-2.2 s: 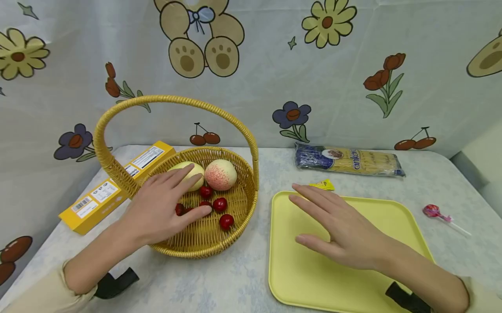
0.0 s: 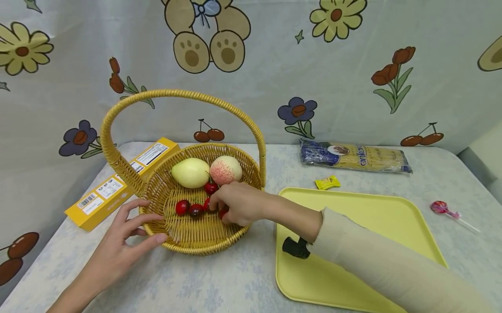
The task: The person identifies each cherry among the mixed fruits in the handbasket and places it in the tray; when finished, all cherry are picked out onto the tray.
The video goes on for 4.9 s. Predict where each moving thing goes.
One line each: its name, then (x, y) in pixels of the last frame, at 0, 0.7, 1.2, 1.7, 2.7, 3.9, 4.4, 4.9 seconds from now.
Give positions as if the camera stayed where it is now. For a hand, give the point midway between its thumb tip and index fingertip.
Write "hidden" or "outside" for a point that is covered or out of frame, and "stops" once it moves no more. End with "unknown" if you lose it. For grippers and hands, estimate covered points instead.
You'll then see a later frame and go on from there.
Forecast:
red cherry: (224, 213) (225, 205) (257, 204) (298, 215) (307, 229) hidden hidden hidden
right hand: (220, 217) (218, 208) (252, 210) (295, 222) (303, 235) (239, 206) (219, 203) (220, 208)

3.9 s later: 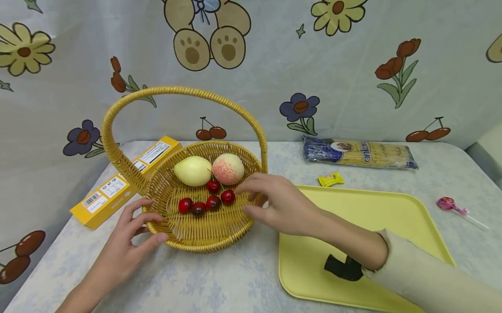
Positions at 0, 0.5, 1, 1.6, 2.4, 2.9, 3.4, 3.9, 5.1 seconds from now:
red cherry: (227, 197) (227, 197) (224, 198) (223, 201) (225, 204) (242, 205) (279, 213) (322, 215) (327, 225)
right hand: (241, 204) (221, 201) (222, 206) (222, 208) (221, 211) (237, 210) (275, 220) (318, 219) (322, 225)

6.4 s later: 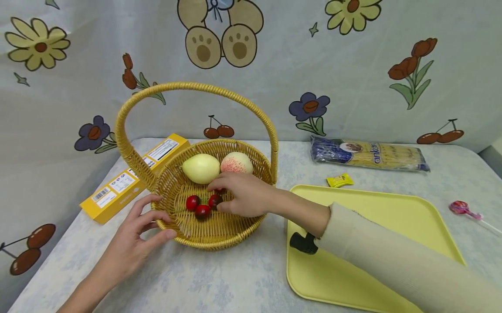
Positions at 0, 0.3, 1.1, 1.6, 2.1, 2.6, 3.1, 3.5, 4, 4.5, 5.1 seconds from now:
red cherry: (220, 190) (221, 193) (227, 198) (223, 197) (228, 200) (247, 205) (287, 212) (327, 219) (359, 224) (356, 231) (357, 231)
right hand: (215, 200) (211, 201) (221, 205) (221, 202) (224, 204) (243, 209) (285, 216) (324, 224) (354, 226) stops

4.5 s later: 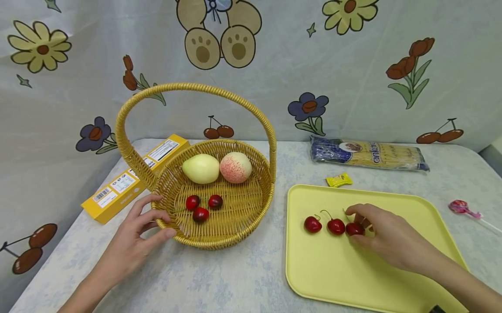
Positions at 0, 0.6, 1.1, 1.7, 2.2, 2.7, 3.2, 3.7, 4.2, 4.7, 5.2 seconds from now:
red cherry: (216, 202) (216, 202) (216, 202) (216, 202) (215, 201) (216, 201) (222, 196) (247, 202) (301, 213) (363, 209) (379, 235)
right hand: (351, 228) (352, 227) (325, 220) (248, 212) (211, 207) (213, 209) (220, 202) (244, 207) (300, 221) (357, 217) (375, 241)

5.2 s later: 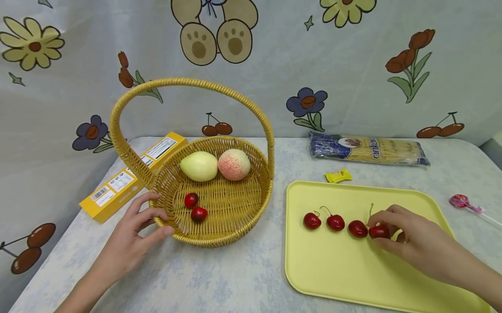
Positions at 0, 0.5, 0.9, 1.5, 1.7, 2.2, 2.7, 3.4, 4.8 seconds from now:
red cherry: (198, 214) (198, 214) (198, 214) (198, 214) (198, 214) (198, 214) (198, 214) (200, 216) (240, 206)
right hand: (375, 237) (370, 230) (375, 225) (359, 220) (340, 219) (255, 212) (198, 219) (199, 224) (238, 212)

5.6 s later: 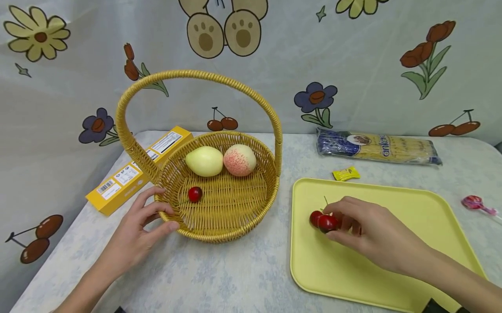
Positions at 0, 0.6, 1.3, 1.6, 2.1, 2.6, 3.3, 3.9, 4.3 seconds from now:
red cherry: (328, 223) (332, 234) (334, 235) (335, 235) hidden hidden hidden hidden hidden
right hand: (328, 229) (333, 240) (337, 240) (342, 229) (295, 212) (215, 204) (187, 203) (193, 205) (200, 193)

